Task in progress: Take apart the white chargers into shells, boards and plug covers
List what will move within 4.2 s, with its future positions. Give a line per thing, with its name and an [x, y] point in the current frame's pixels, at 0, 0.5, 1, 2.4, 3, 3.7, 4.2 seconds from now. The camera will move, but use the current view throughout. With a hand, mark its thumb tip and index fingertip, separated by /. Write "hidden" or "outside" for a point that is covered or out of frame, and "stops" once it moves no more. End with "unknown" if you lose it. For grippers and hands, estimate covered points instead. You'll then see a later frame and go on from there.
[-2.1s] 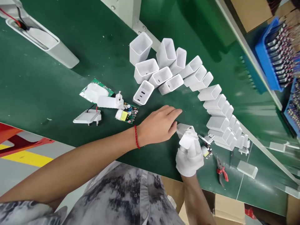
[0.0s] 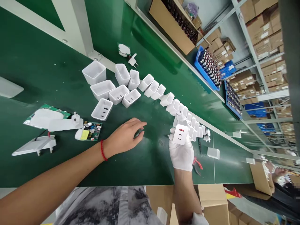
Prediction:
white charger with plug cover: [180, 133] [193, 114] hidden [203, 108] stops
white charger shell: [131, 98] [131, 98] [133, 98] [147, 134] [148, 135] [146, 139] [146, 139]
green circuit board with plug cover: [125, 50] [125, 50] [125, 50] [174, 131] [164, 128] [152, 133] [150, 132]
left hand: [142, 131]/[148, 125] [142, 132]/[148, 127] [128, 114]/[133, 102] [146, 143]/[150, 126] [149, 145]/[145, 132] [150, 147]/[149, 130] [150, 145]/[148, 129]
right hand: [185, 132]/[177, 123] [194, 113]/[201, 104] unknown

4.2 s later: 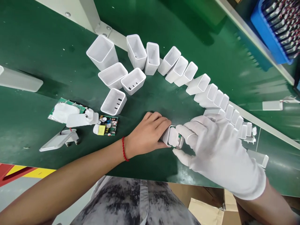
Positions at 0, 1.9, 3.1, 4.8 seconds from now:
white charger shell: [167, 136] [172, 130] [176, 129] hidden
green circuit board with plug cover: [175, 137] [167, 128] [177, 129] hidden
left hand: [171, 144]/[170, 125] [159, 122]/[163, 112] [161, 123]/[166, 114] [159, 120]/[167, 113]
right hand: [179, 143]/[185, 139] [177, 137]/[181, 130] [173, 135]/[186, 125] unknown

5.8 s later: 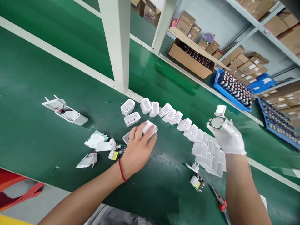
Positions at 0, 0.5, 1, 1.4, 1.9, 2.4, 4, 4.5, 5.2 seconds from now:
white charger shell: [150, 129] [156, 131] [160, 157] [164, 166] [163, 165] [163, 165] [164, 164] [179, 163] [167, 159]
green circuit board with plug cover: [217, 122] [221, 178] [203, 185] [189, 178] [172, 168] [171, 171] [170, 161] [188, 162] hidden
left hand: [147, 140]/[155, 134] [153, 138]/[161, 134] [161, 168]/[158, 144] [164, 185]/[159, 159] [164, 174]/[169, 157] [164, 168]/[169, 157] [160, 170]/[168, 154] [164, 169]/[165, 148] [163, 166]/[169, 147]
right hand: [222, 121]/[218, 114] [225, 175]/[222, 146] [208, 197]/[208, 162] [191, 190]/[205, 161] [172, 179]/[189, 151] [171, 175]/[175, 153] [161, 170]/[170, 163] [175, 173]/[182, 163] [171, 168]/[175, 158]

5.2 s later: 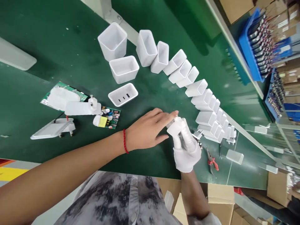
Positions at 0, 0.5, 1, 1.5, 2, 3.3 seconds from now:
white charger shell: [174, 127] [174, 126] [203, 123] [220, 120] hidden [259, 112]
white charger shell: [123, 95] [123, 95] [123, 95] [123, 94] [141, 105] [172, 132]
left hand: [168, 134]/[178, 113] [169, 129]/[176, 119] [175, 129]/[183, 116] [139, 104]/[144, 93] [151, 110]/[148, 111] [172, 141]/[181, 124]
right hand: [175, 135]/[185, 126] [173, 133]/[179, 119] [213, 126]/[211, 115] [248, 117]/[235, 107] unknown

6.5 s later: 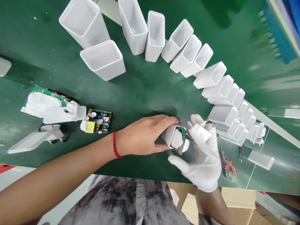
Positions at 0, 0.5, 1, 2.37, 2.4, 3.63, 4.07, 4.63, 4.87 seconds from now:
white charger shell: [170, 136] [172, 135] hidden [179, 131] [179, 131] [210, 144] [232, 135] [272, 47] [286, 52]
green circuit board with plug cover: [179, 139] [178, 133] hidden [184, 130] [184, 131] hidden hidden hidden hidden
left hand: [169, 144]/[180, 125] [170, 141]/[180, 128] [166, 134]/[177, 117] [168, 131]/[175, 121] [167, 131]/[175, 121] [167, 131]/[172, 121] [167, 131]/[173, 123] [149, 106]/[159, 86] [117, 84]/[118, 52]
right hand: [174, 151]/[196, 124] [170, 145]/[178, 139] unknown

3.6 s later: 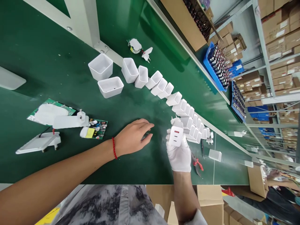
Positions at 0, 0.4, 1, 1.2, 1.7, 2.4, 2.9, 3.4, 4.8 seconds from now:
white charger shell: [176, 136] [185, 128] [197, 88] [199, 91] [209, 102] stops
white charger shell: [111, 87] [111, 87] [111, 87] [113, 85] [137, 103] [154, 135] stops
green circuit board with plug cover: [135, 46] [135, 46] [135, 46] [135, 46] [164, 47] [175, 138] [162, 136] [160, 137] [159, 131]
left hand: [151, 133]/[154, 127] [151, 134]/[155, 128] [141, 114]/[147, 103] [122, 101]/[125, 85] [134, 113]/[136, 112] [153, 143]/[159, 127] [153, 144]/[160, 127] [154, 142]/[160, 126] [155, 141]/[161, 126]
right hand: [182, 131]/[176, 125] [192, 127]/[188, 123] [196, 89]/[202, 90] [199, 75]/[207, 70] [166, 75]/[170, 77] [169, 149]/[179, 131] [163, 143]/[166, 133] [164, 138]/[167, 133] [153, 144]/[164, 132]

